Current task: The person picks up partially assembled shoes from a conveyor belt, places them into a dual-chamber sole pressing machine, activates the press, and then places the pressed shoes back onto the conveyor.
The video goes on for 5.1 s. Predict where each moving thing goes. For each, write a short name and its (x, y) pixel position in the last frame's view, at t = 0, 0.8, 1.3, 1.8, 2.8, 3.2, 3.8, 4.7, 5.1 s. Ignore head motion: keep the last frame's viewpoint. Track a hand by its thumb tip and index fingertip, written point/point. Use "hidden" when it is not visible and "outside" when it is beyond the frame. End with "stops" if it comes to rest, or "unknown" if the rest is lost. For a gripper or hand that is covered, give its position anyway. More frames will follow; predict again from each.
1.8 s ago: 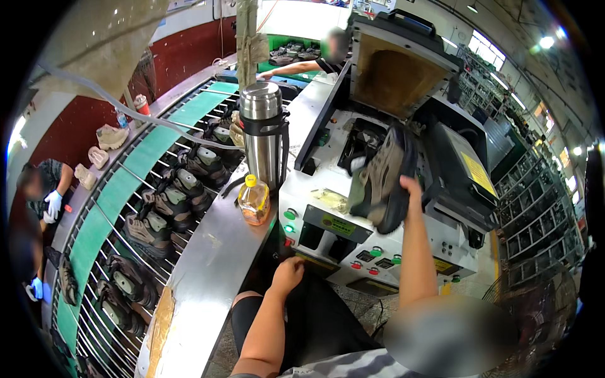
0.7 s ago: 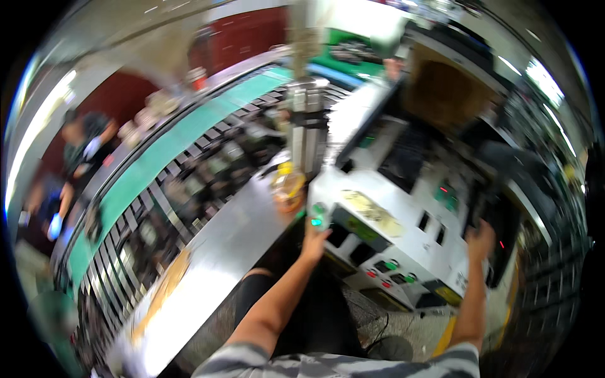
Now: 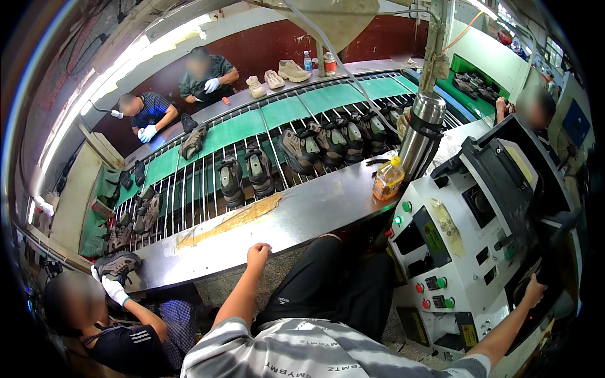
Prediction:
brown and black hiking shoe on a green last: (529, 279) (368, 233) (200, 230) (205, 187) (208, 186) (209, 187) (209, 188) (213, 184) (221, 184)
left hand: (266, 246)/(269, 246) (311, 266)/(314, 246) (203, 245)/(191, 238) (208, 194)/(197, 191) (207, 198)/(197, 197) (207, 199)/(196, 198) (207, 200)/(197, 198) (211, 198)/(201, 197) (209, 210)/(196, 202)
right hand: (535, 275)/(544, 288) (375, 259)/(374, 237) (233, 260)/(232, 253) (313, 202)/(320, 193) (293, 162)/(307, 146) (298, 164)/(310, 151) (336, 149)/(357, 140) (319, 159)/(325, 152) (280, 223)/(282, 216)

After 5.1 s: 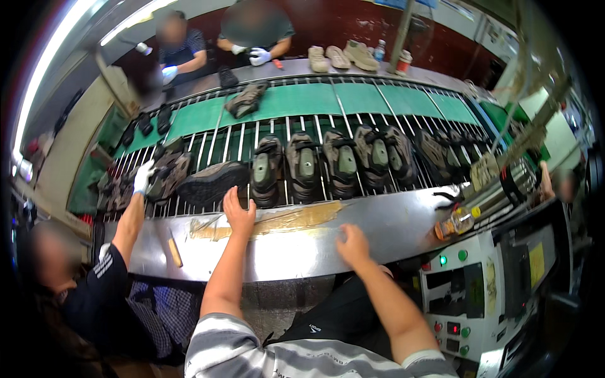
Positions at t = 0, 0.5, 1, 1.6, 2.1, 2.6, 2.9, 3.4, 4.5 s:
brown and black hiking shoe on a green last: hidden hidden hidden (526, 256) (526, 256) (526, 256) (526, 256) (526, 256) (537, 280)
brown and black hiking shoe on a green last: (213, 183) (213, 184) (221, 227) (479, 337) (531, 355) (526, 340) (528, 340) (528, 340) hidden
left hand: (250, 200)/(235, 187) (224, 170)/(212, 202) (199, 248)/(223, 233) (410, 318)/(410, 319) (400, 299)/(399, 297) (402, 299)/(401, 298) (429, 326)/(427, 325) (453, 333)/(449, 332) (348, 240)/(342, 244)
right hand: (339, 238)/(343, 229) (297, 256)/(302, 242) (295, 258)/(301, 237) (473, 357)/(482, 331) unknown

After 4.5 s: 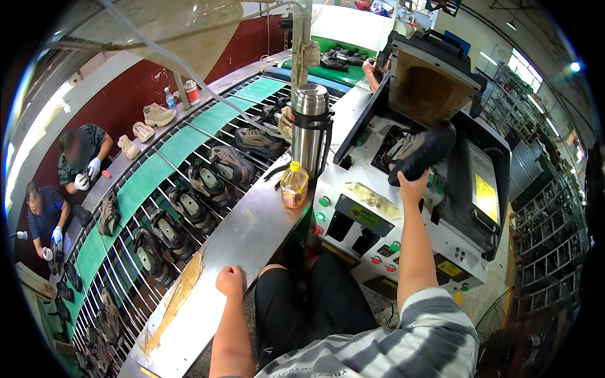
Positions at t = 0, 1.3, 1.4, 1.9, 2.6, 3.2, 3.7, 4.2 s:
brown and black hiking shoe on a green last: (422, 153) (151, 312) (147, 308) (137, 271) (143, 268) stops
left hand: (232, 267)/(233, 273) (172, 323)/(157, 329) (167, 317)/(153, 323) (152, 278)/(138, 286) (176, 294)/(166, 300) (169, 298)/(164, 303) (174, 300)/(164, 300) (187, 310)/(178, 312)
right hand: (401, 172)/(426, 166) (257, 295)/(250, 289) (266, 285)/(261, 278) (347, 250)/(348, 248) (411, 145)/(417, 146) (392, 148)/(400, 141) (360, 308)/(361, 311) (365, 309)/(367, 314)

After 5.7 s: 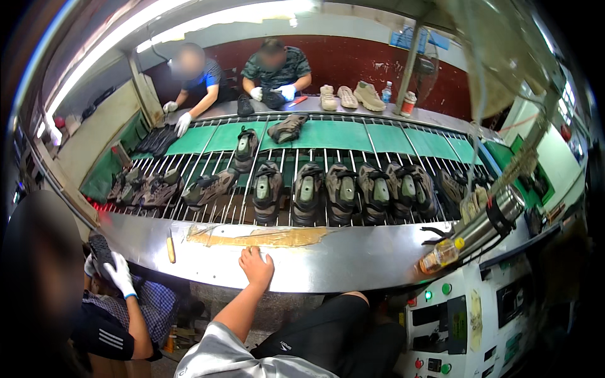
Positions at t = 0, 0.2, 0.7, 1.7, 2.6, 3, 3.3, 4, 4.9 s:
brown and black hiking shoe on a green last: (246, 149) (246, 149) (246, 149) (247, 149) (270, 218) (431, 314) (515, 315) (522, 297) (503, 298)
left hand: (268, 257)/(257, 249) (275, 261)/(263, 252) (259, 207)/(248, 197) (247, 152)/(236, 145) (231, 243)/(243, 230) (390, 322)/(404, 307) (405, 325)/(406, 323) (412, 316)/(417, 309) (333, 276)/(337, 274)
right hand: (384, 364)/(381, 367) (401, 364)/(399, 366) (291, 261)/(295, 263) (272, 261)/(277, 265) (315, 236)/(304, 230) (435, 341)/(448, 324) (527, 318)/(535, 315) (520, 310)/(526, 311) unknown

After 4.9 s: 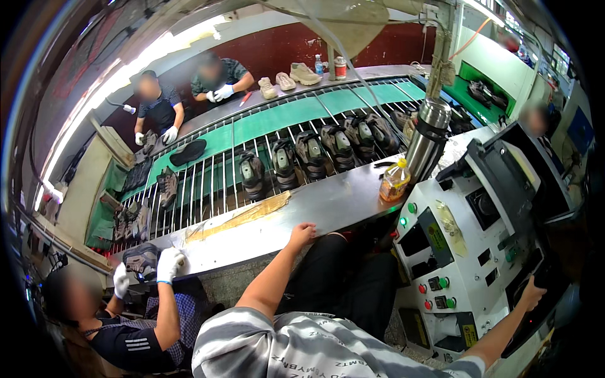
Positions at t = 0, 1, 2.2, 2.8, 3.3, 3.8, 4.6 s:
brown and black hiking shoe on a green last: (526, 282) (272, 212) (224, 187) (229, 184) stops
brown and black hiking shoe on a green last: (188, 152) (188, 152) (188, 152) (188, 152) (191, 150) (186, 169) (375, 265)
left hand: (312, 228)/(315, 226) (239, 234)/(256, 229) (210, 179)/(208, 179) (208, 149)/(201, 137) (197, 159)/(185, 155) (182, 179)/(184, 180) (336, 235)/(340, 227)
right hand: (534, 277)/(545, 288) (284, 236)/(289, 224) (259, 217)/(261, 216) (251, 217)/(254, 215) (249, 217)/(252, 215) (248, 217)/(252, 216) (417, 257)/(402, 244)

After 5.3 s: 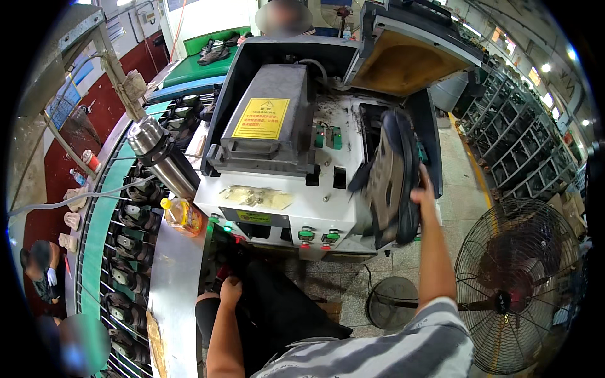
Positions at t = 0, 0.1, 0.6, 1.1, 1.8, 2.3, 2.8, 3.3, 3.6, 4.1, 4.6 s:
brown and black hiking shoe on a green last: hidden hidden hidden (270, 127) (270, 127) (272, 109) (273, 151) (151, 360) (161, 369) (159, 371) (142, 363)
brown and black hiking shoe on a green last: (391, 178) (400, 144) (385, 130) (391, 136) (391, 136) hidden hidden hidden hidden hidden hidden
brown and black hiking shoe on a green last: hidden hidden hidden hidden hidden hidden hidden outside outside (123, 356) (117, 371)
left hand: (241, 281)/(238, 278) (250, 277)/(248, 274) (251, 276)/(249, 272) (334, 256)/(334, 253) (180, 300)/(183, 305) (183, 306)/(188, 309) (194, 293)/(187, 293) (163, 376)/(158, 374) (180, 377)/outside (141, 361)/(126, 355) outside
right hand: (409, 194)/(416, 162) (414, 151)/(421, 126) (385, 121)/(401, 114) (439, 230)/(437, 236) (271, 157)/(282, 137) (277, 106)/(308, 97) (285, 172)/(291, 154) (183, 356)/(170, 351) (201, 368)/(184, 359) outside/(171, 363) outside/(151, 356)

